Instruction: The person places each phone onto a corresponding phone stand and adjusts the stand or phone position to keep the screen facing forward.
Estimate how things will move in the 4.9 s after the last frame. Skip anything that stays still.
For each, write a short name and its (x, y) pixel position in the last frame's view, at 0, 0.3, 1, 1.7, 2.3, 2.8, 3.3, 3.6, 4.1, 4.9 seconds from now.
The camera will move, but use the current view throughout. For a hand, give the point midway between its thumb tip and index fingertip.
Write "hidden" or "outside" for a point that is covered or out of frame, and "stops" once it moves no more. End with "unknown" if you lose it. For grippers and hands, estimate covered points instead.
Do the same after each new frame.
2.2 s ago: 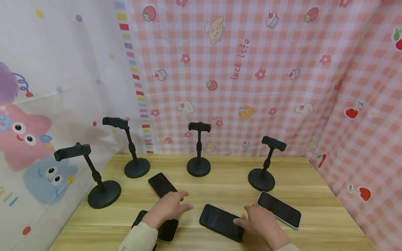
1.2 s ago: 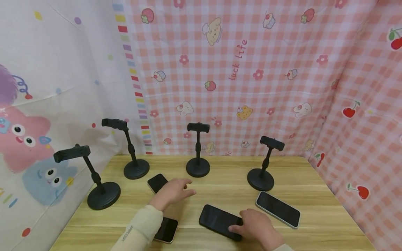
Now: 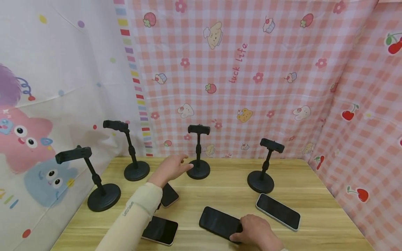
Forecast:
black phone stand: (199, 153) (199, 153) (199, 153) (199, 153) (199, 153) (197, 154) (200, 157) (202, 158) (208, 162) (209, 164)
left hand: (191, 159) (190, 151) (191, 131) (196, 128) (199, 129) (200, 131) (205, 133) (207, 134) (211, 138) (212, 139)

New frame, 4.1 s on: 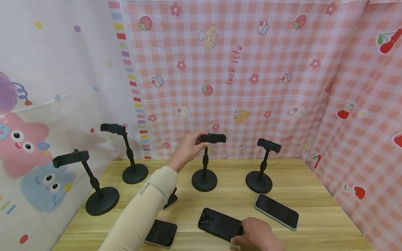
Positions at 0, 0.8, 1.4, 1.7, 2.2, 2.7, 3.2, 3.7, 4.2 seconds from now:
left hand: (208, 139) (209, 140) (210, 141) (209, 142) (207, 141) (206, 142) (203, 144) (202, 145) (200, 147)

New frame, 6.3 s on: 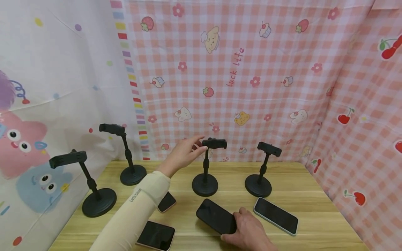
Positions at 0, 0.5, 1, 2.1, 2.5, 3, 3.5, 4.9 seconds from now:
black smartphone: (217, 218) (218, 212) (221, 203) (223, 184) (222, 178) (220, 169) (218, 163) (215, 147)
right hand: (225, 223) (226, 218) (226, 209) (224, 191) (222, 186) (218, 178) (216, 172) (211, 158)

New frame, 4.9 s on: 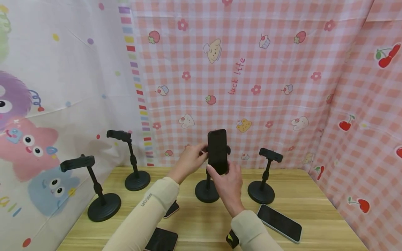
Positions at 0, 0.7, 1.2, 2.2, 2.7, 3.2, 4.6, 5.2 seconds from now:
right hand: (213, 163) (215, 159) (216, 158) stops

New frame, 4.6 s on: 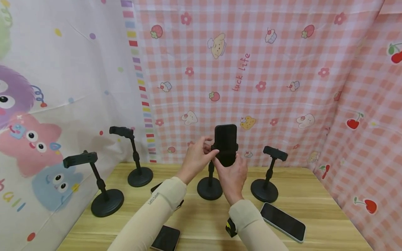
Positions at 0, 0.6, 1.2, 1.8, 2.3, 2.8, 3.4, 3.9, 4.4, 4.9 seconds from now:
right hand: (221, 153) (221, 154) (224, 142) stops

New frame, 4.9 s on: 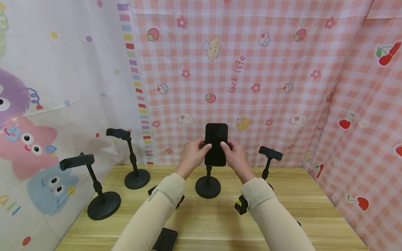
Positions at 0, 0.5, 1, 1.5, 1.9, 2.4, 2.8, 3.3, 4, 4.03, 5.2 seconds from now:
left hand: (209, 144) (208, 144) (208, 145) (209, 144) (208, 143) (208, 148) (205, 153) (204, 161) (199, 177) (199, 178) (188, 203)
right hand: (220, 144) (220, 141) (219, 141) (219, 142) (220, 143) (220, 144) (221, 146) (224, 151) (228, 159) (228, 159) (261, 168)

